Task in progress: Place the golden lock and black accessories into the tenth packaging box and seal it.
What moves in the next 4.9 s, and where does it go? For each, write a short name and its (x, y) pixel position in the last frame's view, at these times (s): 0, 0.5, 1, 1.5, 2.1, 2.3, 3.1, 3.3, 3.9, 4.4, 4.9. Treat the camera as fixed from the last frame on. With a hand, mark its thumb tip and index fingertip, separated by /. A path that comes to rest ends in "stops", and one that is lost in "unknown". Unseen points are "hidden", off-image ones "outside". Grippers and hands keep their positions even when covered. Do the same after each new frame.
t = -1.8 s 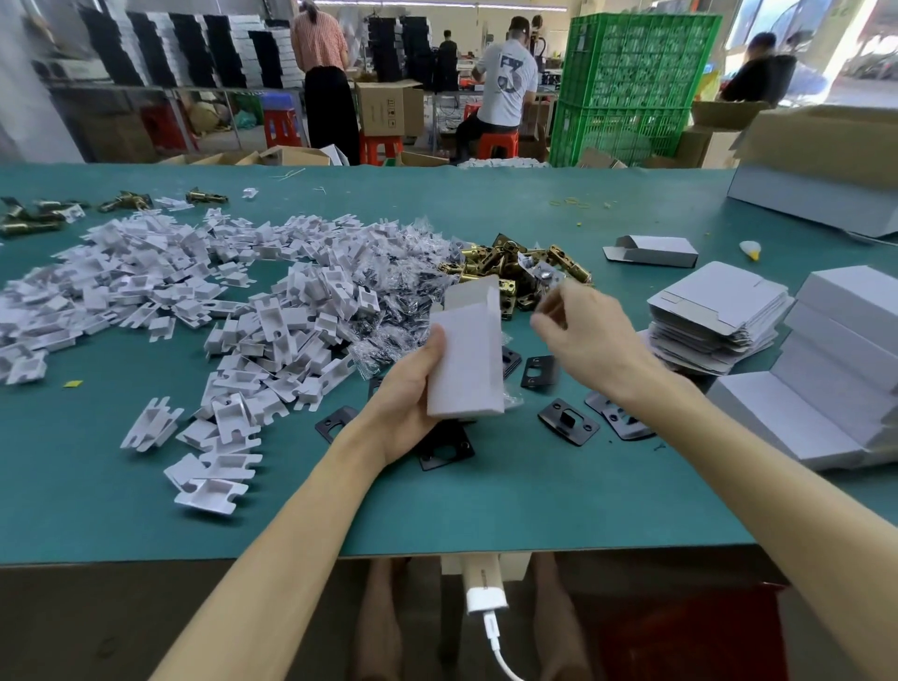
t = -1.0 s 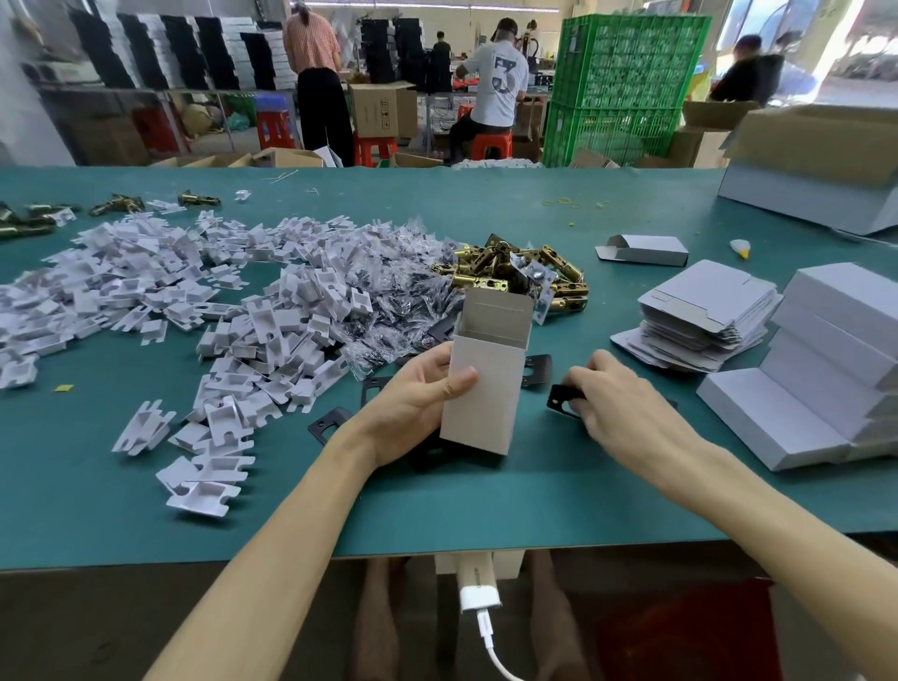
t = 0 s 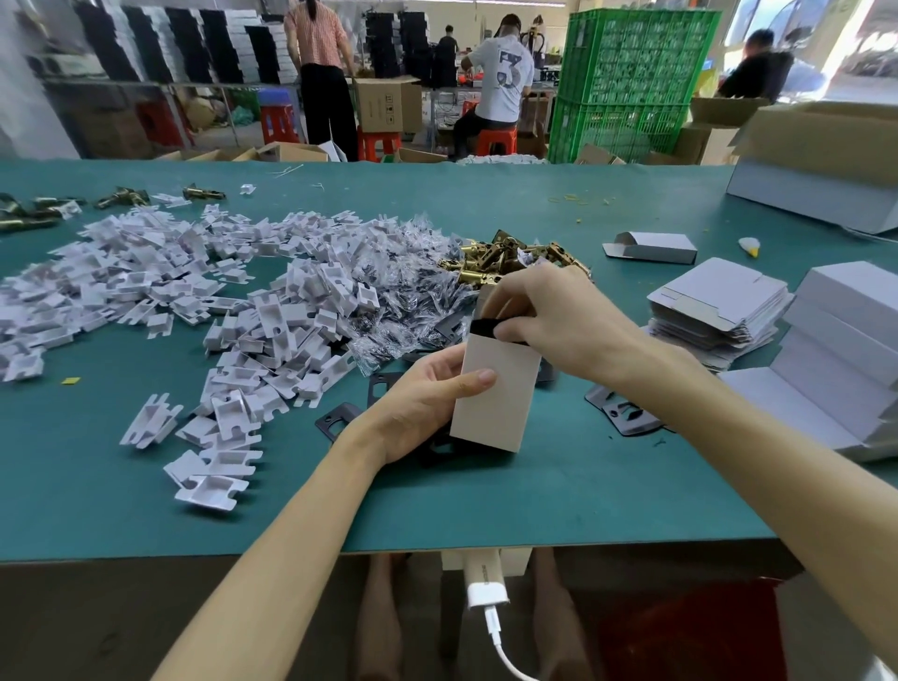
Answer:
white cardboard box: (497, 390) (494, 392) (492, 387) (480, 355) (493, 343) (493, 340) (489, 383) (490, 369) stops
small clear bag of screws: hidden hidden hidden hidden hidden hidden (405, 258) (461, 269) (484, 315) hidden hidden
left hand: (492, 372)/(511, 354) (493, 370)/(510, 355) (488, 366)/(507, 359) (471, 343)/(488, 339) (469, 367)/(489, 363) (475, 368)/(489, 362) (493, 370)/(492, 354) (487, 368)/(493, 349) (489, 371)/(493, 352) (486, 371)/(492, 352) (488, 369)/(492, 339)
right hand: (505, 325)/(485, 322) (477, 318)/(500, 344) (482, 322)/(487, 334) (491, 276)/(480, 250) (363, 359)/(376, 337) (370, 360)/(374, 337) (430, 257)/(400, 241) (495, 252)/(464, 252) (506, 294)/(483, 299) (490, 304)/(501, 331) (484, 330)/(496, 336)

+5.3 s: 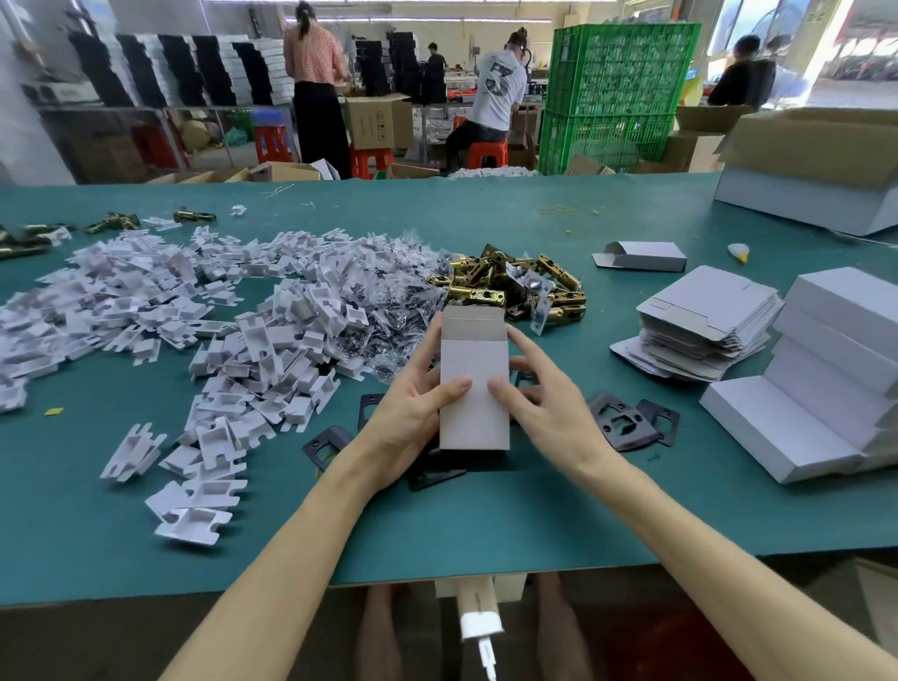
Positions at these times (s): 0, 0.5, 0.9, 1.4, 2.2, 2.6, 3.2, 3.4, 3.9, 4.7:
white cardboard box: (474, 388) (477, 392) (479, 407) (486, 416) (495, 427) (495, 428) (486, 426) (486, 426) (482, 423) (477, 427)
left hand: (473, 378)/(451, 314) (468, 373)/(461, 324) (470, 376)/(477, 353) (473, 378)/(479, 343) (458, 365)/(475, 367) (463, 364)/(485, 361) (466, 371)/(480, 366) (463, 369)/(479, 365) (455, 363)/(473, 355) (452, 365)/(467, 362)
right hand: (491, 377)/(505, 321) (497, 370)/(506, 328) (501, 373)/(501, 359) (502, 372)/(509, 354) (497, 379)/(497, 371) (498, 378)/(493, 371) (489, 391)/(480, 364) (489, 391)/(479, 364) (492, 379)/(478, 358) (483, 391)/(474, 369)

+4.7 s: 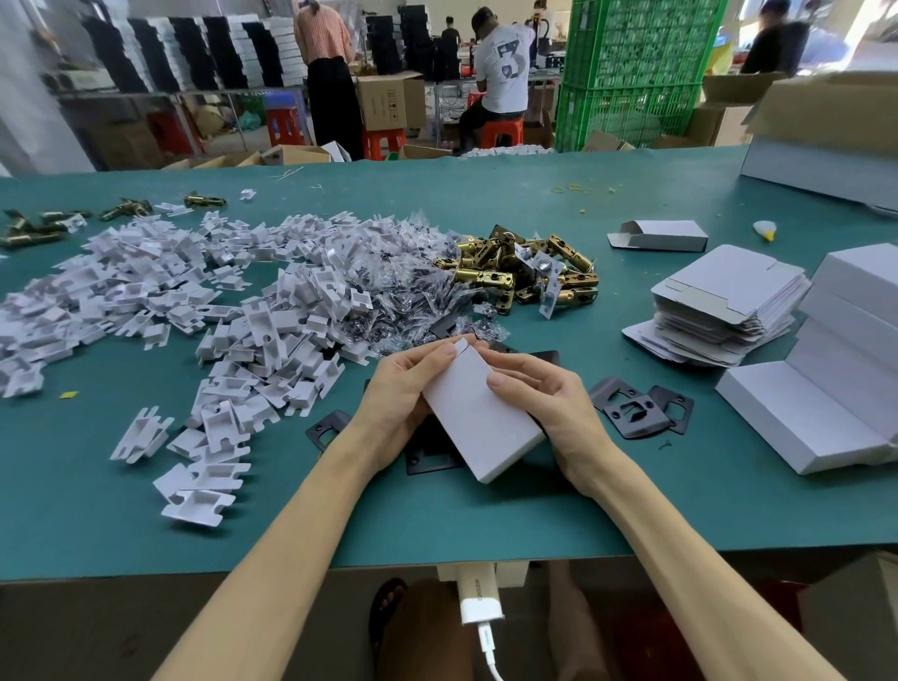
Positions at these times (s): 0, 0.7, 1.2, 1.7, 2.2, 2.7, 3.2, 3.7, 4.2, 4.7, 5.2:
white cardboard box: (480, 413) (480, 412) (476, 413) (476, 409) (470, 393) (459, 384) (476, 369) (480, 373) (486, 371) (486, 369) (526, 381)
left hand: (455, 350)/(472, 346) (455, 345)/(471, 343) (455, 346)/(444, 357) (455, 343)/(441, 356) (435, 336)/(423, 356) (423, 336)/(410, 358) (425, 337)/(451, 330) (430, 347)/(450, 337) (454, 359)/(458, 327) (452, 362)/(461, 325) (443, 348)/(465, 339)
right hand: (485, 376)/(477, 354) (489, 376)/(476, 351) (483, 375)/(471, 350) (484, 382)/(470, 343) (471, 395)/(474, 351) (452, 427)/(475, 354) (463, 405)/(497, 343) (469, 409)/(498, 345) (470, 405)/(502, 344) (468, 403)/(501, 343) (505, 404)/(550, 349)

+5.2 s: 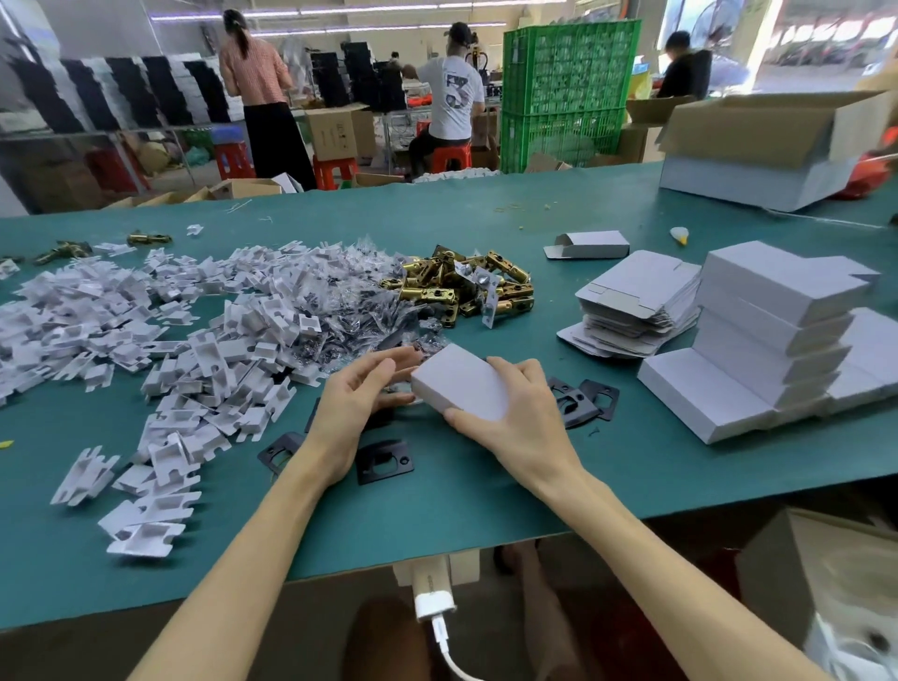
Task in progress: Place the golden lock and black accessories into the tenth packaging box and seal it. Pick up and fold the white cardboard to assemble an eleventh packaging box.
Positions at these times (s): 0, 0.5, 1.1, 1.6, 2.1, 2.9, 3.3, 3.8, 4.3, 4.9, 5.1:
white cardboard box: (463, 385) (662, 351) (715, 365) (720, 369) (712, 365) (717, 371) stops
white cardboard box blank: (640, 285) (640, 285) (640, 285) (640, 285) (640, 285) (642, 283) (621, 284) (611, 298) (606, 296) (553, 289) (451, 332)
left hand: (389, 363)/(410, 352) (391, 368)/(414, 359) (399, 372)/(420, 363) (400, 374)/(419, 366) (400, 374)/(420, 367) (399, 374)/(419, 367) (398, 375)/(418, 369) (399, 376)/(419, 369) (400, 377)/(419, 370) (399, 376)/(419, 370) (387, 355)/(412, 355)
right hand: (447, 408)/(487, 355) (637, 373)/(691, 337) (687, 385)/(660, 325) (697, 393)/(667, 329) (681, 386)/(663, 343) (620, 332)/(617, 306) (624, 321)/(606, 325) (574, 353)/(607, 332) (622, 332)/(630, 328) (603, 326)/(569, 311) (518, 369)/(480, 318)

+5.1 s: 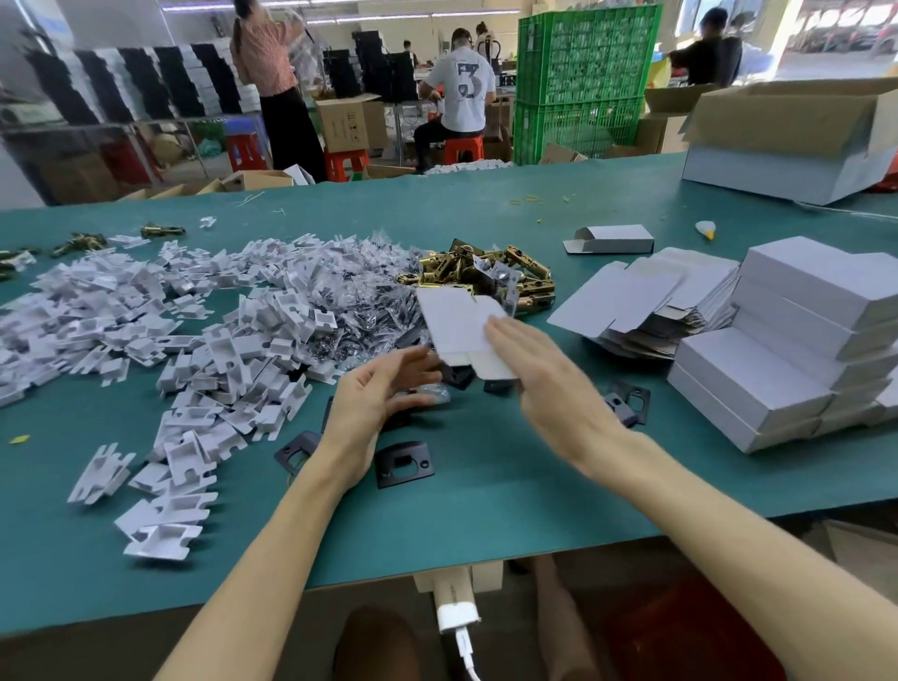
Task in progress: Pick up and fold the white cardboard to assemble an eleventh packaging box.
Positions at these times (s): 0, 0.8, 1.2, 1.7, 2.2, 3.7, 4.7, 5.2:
white cardboard box blank: (466, 330) (379, 343) (397, 349) (401, 353) (401, 354) (393, 350) (419, 375) (426, 376)
left hand: (399, 353)/(424, 353) (358, 331)/(392, 323) (389, 338)/(418, 331) (417, 364)/(426, 337) (422, 370)/(433, 338) (416, 386)/(423, 325) (411, 365)/(416, 356) (408, 362)/(420, 366)
right hand: (535, 369)/(496, 316) (425, 401)/(440, 353) (452, 390)/(441, 370) (457, 393)/(447, 366) (452, 393)/(448, 363) (454, 388)/(447, 357) (463, 359)/(436, 375) (461, 372)/(445, 376)

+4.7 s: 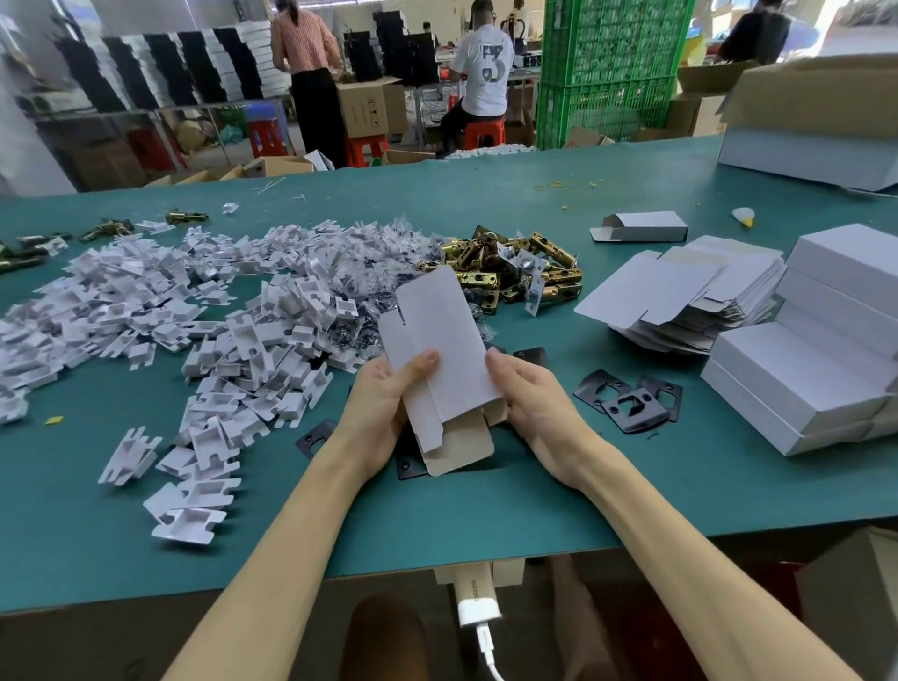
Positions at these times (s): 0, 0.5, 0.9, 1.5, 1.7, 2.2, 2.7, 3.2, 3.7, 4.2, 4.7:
white cardboard box blank: (443, 365) (450, 366) (457, 358) (469, 372) (469, 376) (468, 396) (467, 402) (475, 409) (477, 410) (479, 412) (483, 416)
left hand: (434, 354)/(439, 345) (431, 351)/(442, 355) (445, 352)/(408, 310) (446, 356)/(436, 314) (441, 354)/(443, 323) (438, 353)/(448, 348) (440, 354)/(441, 327) (445, 362)/(451, 334) (443, 360)/(451, 336) (448, 362)/(453, 339) (463, 367)/(464, 347)
right hand: (489, 349)/(459, 365) (486, 362)/(469, 367) (487, 348)/(482, 323) (480, 350)/(495, 308) (478, 355)/(491, 315) (478, 358)/(478, 344) (479, 354)/(476, 348) (481, 354)/(472, 351) (480, 353)/(469, 348) (482, 354)/(478, 349) (482, 355)/(479, 353)

